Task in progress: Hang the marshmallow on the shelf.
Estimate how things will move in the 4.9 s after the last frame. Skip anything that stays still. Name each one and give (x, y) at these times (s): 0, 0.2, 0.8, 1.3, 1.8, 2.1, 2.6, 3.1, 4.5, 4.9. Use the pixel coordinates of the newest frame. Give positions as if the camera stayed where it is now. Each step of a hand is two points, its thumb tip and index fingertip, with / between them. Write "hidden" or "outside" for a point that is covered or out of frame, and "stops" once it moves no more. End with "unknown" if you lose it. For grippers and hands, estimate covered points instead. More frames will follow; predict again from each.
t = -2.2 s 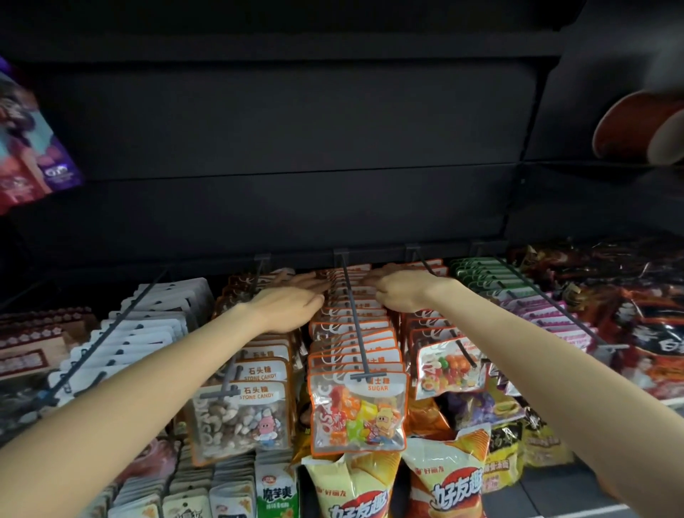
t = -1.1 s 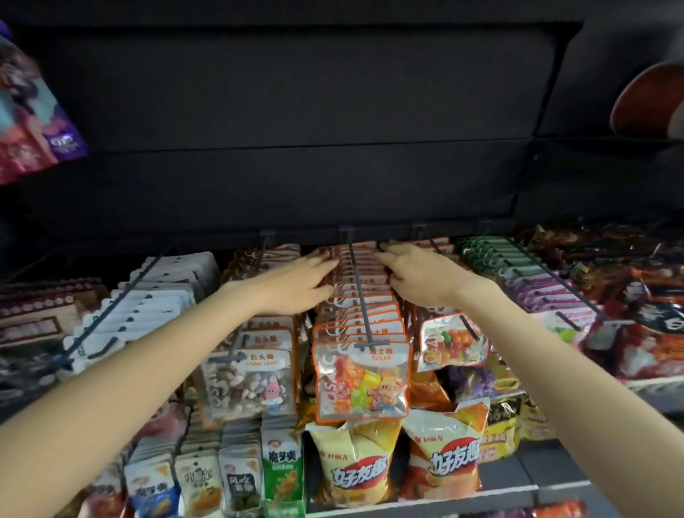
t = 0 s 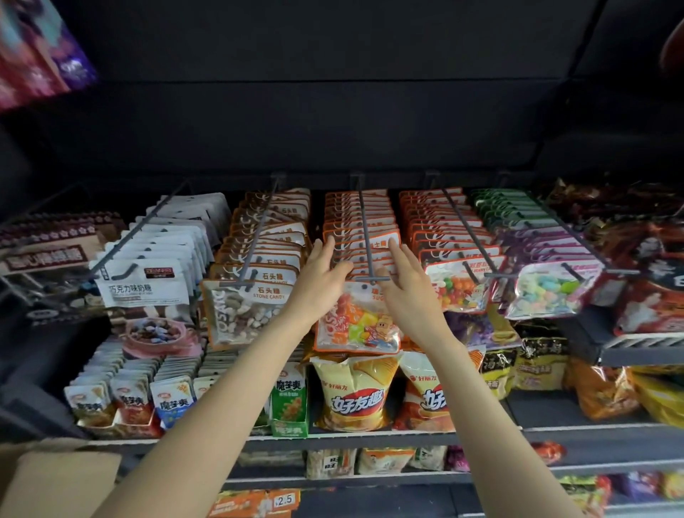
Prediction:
row of orange gummy candy bags: (359, 290) (359, 291) (363, 292) (365, 289) (366, 291) (366, 290) (368, 258) stops
row of stone candy bags: (256, 278) (256, 278) (256, 278) (256, 278) (256, 278) (256, 278) (256, 278) (248, 284) (265, 285) (270, 284)
left hand: (350, 254)/(331, 229) (350, 255)/(334, 227) (356, 260)/(341, 226) (354, 257)/(348, 229) (351, 258)/(352, 231) (349, 251)/(352, 214) (176, 250)/(196, 206) (253, 308)/(244, 227) (257, 226)/(260, 204) (258, 226)/(266, 209)
right hand: (380, 269)/(390, 234) (378, 271)/(387, 236) (382, 274)/(388, 238) (375, 261)/(377, 227) (372, 263)/(372, 232) (391, 251)/(377, 221) (282, 259)/(265, 211) (257, 299)/(263, 222) (265, 232)/(282, 210) (268, 234)/(281, 215)

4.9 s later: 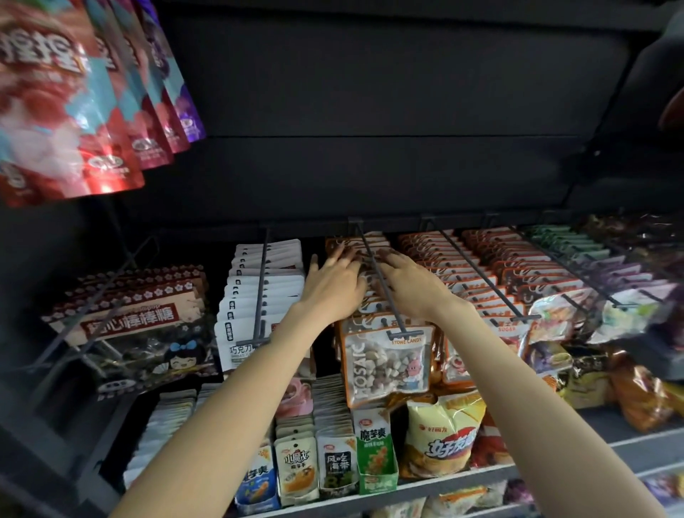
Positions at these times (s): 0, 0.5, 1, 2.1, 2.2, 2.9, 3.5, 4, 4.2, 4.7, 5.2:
left hand: (364, 271)/(359, 253) (356, 266)/(348, 270) (347, 254)/(344, 254) (350, 253)/(345, 233) (348, 253)/(347, 235) (350, 254)/(339, 241) (347, 257)/(332, 242) (342, 254)/(337, 258) (342, 257)/(339, 278) (345, 259)/(343, 271) (347, 257)/(342, 251)
right hand: (374, 279)/(375, 259) (377, 269)/(376, 258) (388, 243)/(375, 233) (366, 253)/(365, 233) (368, 249)/(366, 234) (386, 262)/(386, 249) (383, 273)/(381, 256) (384, 274)/(379, 260) (384, 274)/(379, 259) (391, 237)/(380, 229) (388, 234)/(387, 236)

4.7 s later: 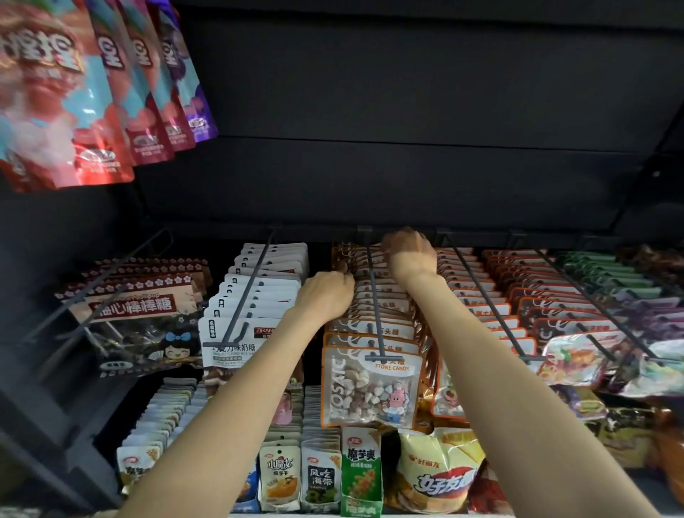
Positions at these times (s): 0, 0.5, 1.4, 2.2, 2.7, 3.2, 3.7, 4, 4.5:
left hand: (346, 269)/(345, 280) (347, 266)/(346, 260) (352, 261)/(348, 245) (353, 257)/(346, 249) (354, 258)/(346, 240) (349, 237)/(360, 223) (376, 401)/(327, 306) (358, 389)/(337, 304) (364, 392)/(337, 306)
right hand: (398, 249)/(389, 240) (397, 246)/(397, 248) (393, 250)/(395, 260) (387, 234)/(388, 233) (389, 233)/(385, 238) (407, 234)/(392, 219) (379, 408)/(419, 338) (373, 398)/(398, 331) (374, 399)/(402, 332)

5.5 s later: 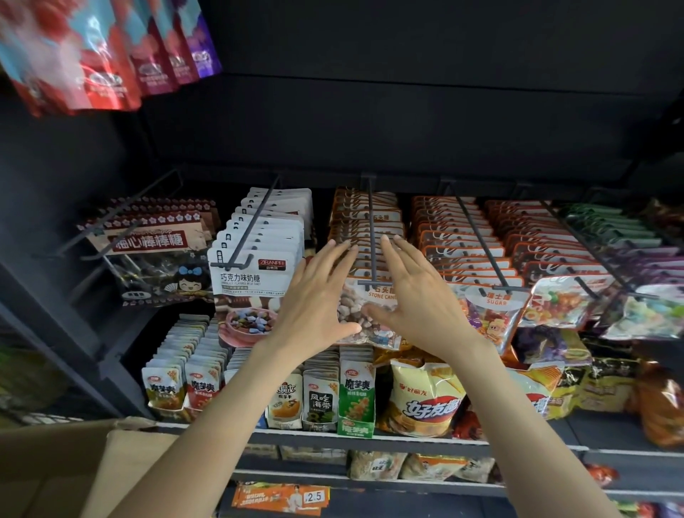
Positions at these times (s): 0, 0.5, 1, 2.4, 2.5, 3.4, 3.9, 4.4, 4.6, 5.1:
row of white chocolate milk candy bags: (256, 267) (256, 267) (256, 267) (269, 276) (273, 276) (273, 281) (271, 282) stops
left hand: (366, 322)/(355, 239) (367, 321)/(357, 234) (209, 242)/(215, 214) (231, 207)/(246, 186) (241, 209)/(255, 196) (235, 223)/(253, 211) (242, 212)/(257, 213) (254, 204)/(254, 202) (246, 203)/(248, 201) (234, 208)/(239, 203)
right hand: (359, 299)/(382, 228) (367, 296)/(386, 221) (333, 219)/(304, 193) (301, 200)/(280, 193) (301, 207)/(280, 200) (307, 220)/(276, 213) (299, 210)/(280, 211) (289, 195)/(292, 203) (292, 198)/(295, 205) (296, 205)/(293, 210)

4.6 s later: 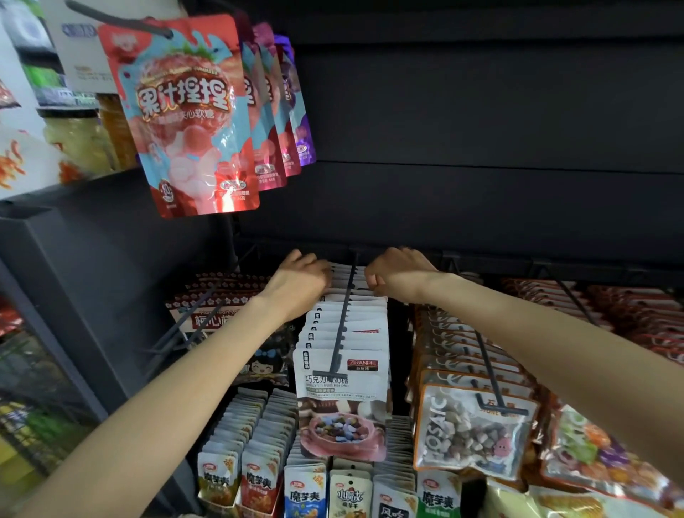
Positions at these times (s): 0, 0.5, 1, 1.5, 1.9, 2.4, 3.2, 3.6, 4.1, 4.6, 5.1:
left hand: (325, 282)/(325, 279) (311, 286)/(317, 281) (330, 281)/(345, 266) (330, 283)/(343, 269) (339, 290)/(345, 271) (338, 288)/(349, 269) (337, 290)/(343, 269) (339, 290)/(344, 271) (325, 303)/(336, 288) (326, 312)/(335, 286) (322, 303)/(335, 278)
right hand: (376, 281)/(377, 287) (378, 287)/(375, 292) (388, 282)/(367, 272) (392, 287)/(365, 286) (394, 295)/(366, 287) (398, 291)/(363, 270) (398, 300)/(373, 263) (396, 322)/(368, 277) (405, 323)/(369, 292) (400, 333)/(375, 289) (397, 313)/(361, 280)

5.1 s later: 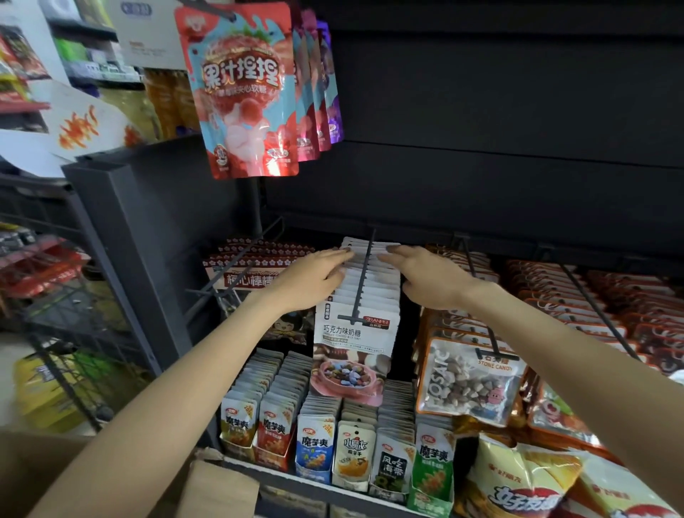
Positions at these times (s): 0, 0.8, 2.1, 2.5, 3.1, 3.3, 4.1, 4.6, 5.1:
row of white chocolate milk candy bags: (356, 323) (336, 322) stops
row of brown lollipop bags: (246, 274) (263, 291) (270, 296) (271, 298) (274, 297) (272, 298) (269, 295) (261, 293) (261, 293)
left hand: (343, 266)/(355, 247) (239, 301)/(237, 247) (234, 293)/(238, 251) (236, 291)/(238, 248) (241, 290)/(242, 249) (239, 291)/(241, 250) (238, 286)/(237, 252) (186, 307)/(178, 277) (125, 450)/(128, 432)
right hand: (409, 279)/(379, 249) (274, 291)/(264, 262) (279, 260)/(264, 251) (269, 253)/(261, 246) (295, 260)/(269, 254) (300, 238)/(287, 233) (304, 237)/(284, 232) (261, 287)/(252, 257) (211, 457)/(213, 437)

